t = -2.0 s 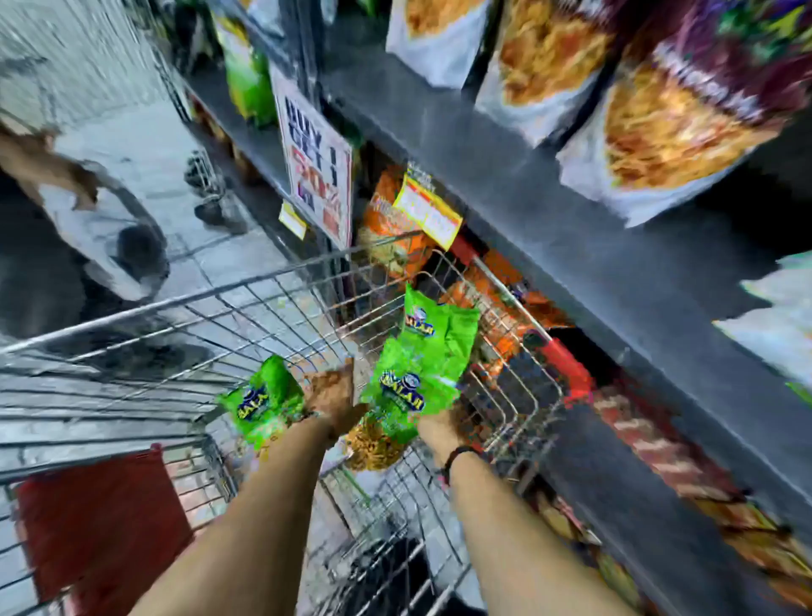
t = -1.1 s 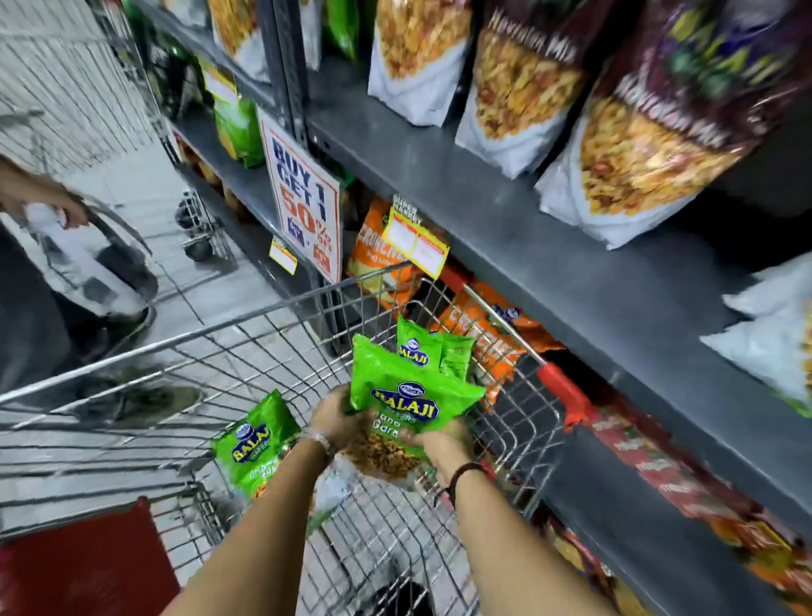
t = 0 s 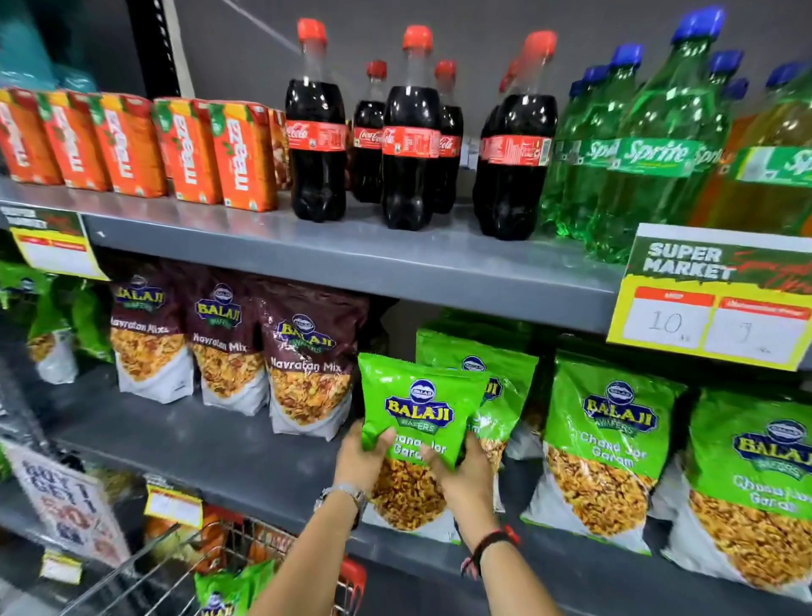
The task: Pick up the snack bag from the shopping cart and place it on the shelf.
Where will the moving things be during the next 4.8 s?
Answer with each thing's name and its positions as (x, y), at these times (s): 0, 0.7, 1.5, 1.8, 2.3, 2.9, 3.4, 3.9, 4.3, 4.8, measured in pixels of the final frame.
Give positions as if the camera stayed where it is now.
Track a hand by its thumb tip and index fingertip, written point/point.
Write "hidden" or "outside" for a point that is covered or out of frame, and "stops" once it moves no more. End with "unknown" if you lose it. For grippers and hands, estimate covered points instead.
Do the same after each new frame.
green Balaji snack bag: (232, 594) (232, 594) outside outside (197, 606) (318, 524) (562, 475) (545, 468) (554, 473) (559, 477)
left hand: (394, 429)/(388, 419) (221, 569)/(212, 565) outside outside (199, 613)/outside (296, 541)/(300, 540) (554, 509)/(524, 473) (524, 488)/(497, 452) (527, 513)/(488, 472) outside
right hand: (415, 442)/(450, 427) (302, 557)/(315, 539) outside outside outside/(250, 605) (373, 613)/(366, 543) (585, 531)/(606, 494) (568, 512)/(589, 498) (593, 530)/(606, 517) (290, 615)/(304, 568)

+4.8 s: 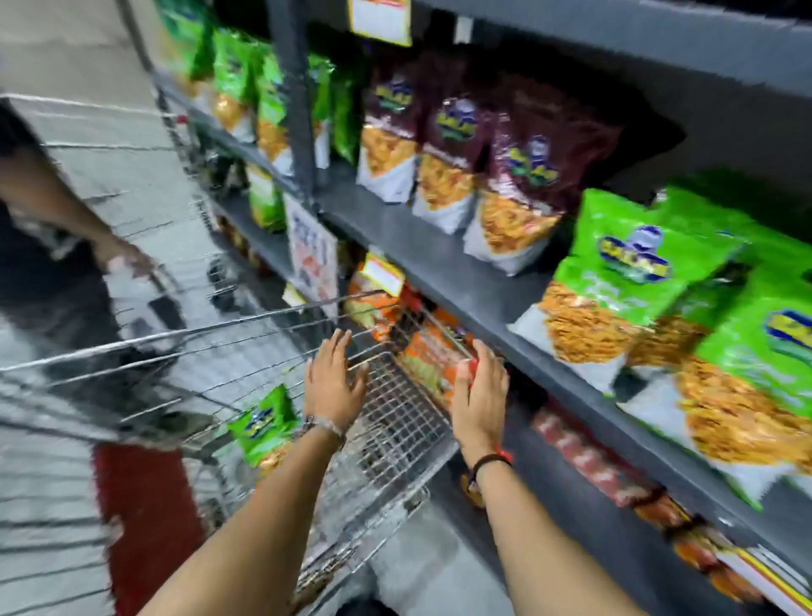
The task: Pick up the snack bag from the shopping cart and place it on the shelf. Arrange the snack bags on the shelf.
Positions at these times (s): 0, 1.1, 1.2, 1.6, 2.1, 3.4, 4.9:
green Balaji snack bag: (268, 434) (281, 446) (291, 428) (330, 336) (665, 400) outside outside
left hand: (363, 362)/(343, 332) (278, 463)/(272, 455) (282, 453)/(279, 442) (321, 354)/(313, 344) (642, 373)/(634, 374) outside outside
right hand: (462, 362)/(475, 342) (300, 457)/(310, 437) (303, 446)/(316, 428) (342, 356)/(347, 354) (774, 416)/(706, 410) outside outside

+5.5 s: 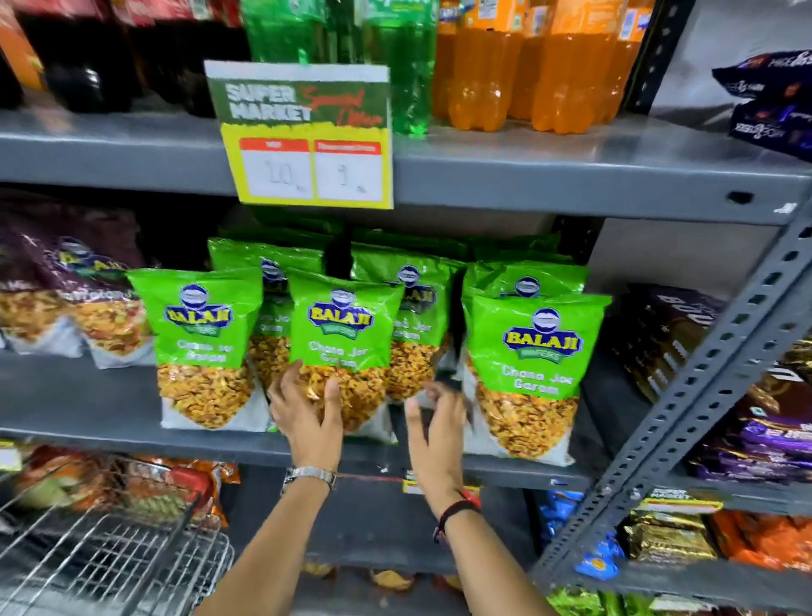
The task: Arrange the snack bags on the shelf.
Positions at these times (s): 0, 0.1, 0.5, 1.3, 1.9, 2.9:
green Balaji snack bag: (203, 352) (203, 352) (203, 352) (203, 352) (203, 352) (251, 353)
green Balaji snack bag: (343, 356) (338, 352) (357, 353) (398, 357) (403, 363) (403, 363)
left hand: (332, 370)/(303, 361) (320, 366)/(288, 355) (334, 378)/(314, 359) (374, 400)/(344, 378) (161, 371)/(134, 365) (232, 385)/(215, 360)
right hand: (400, 397)/(420, 382) (358, 400)/(393, 373) (359, 404)/(395, 377) (395, 430)/(444, 398) (240, 402)/(278, 370) (249, 401)/(292, 369)

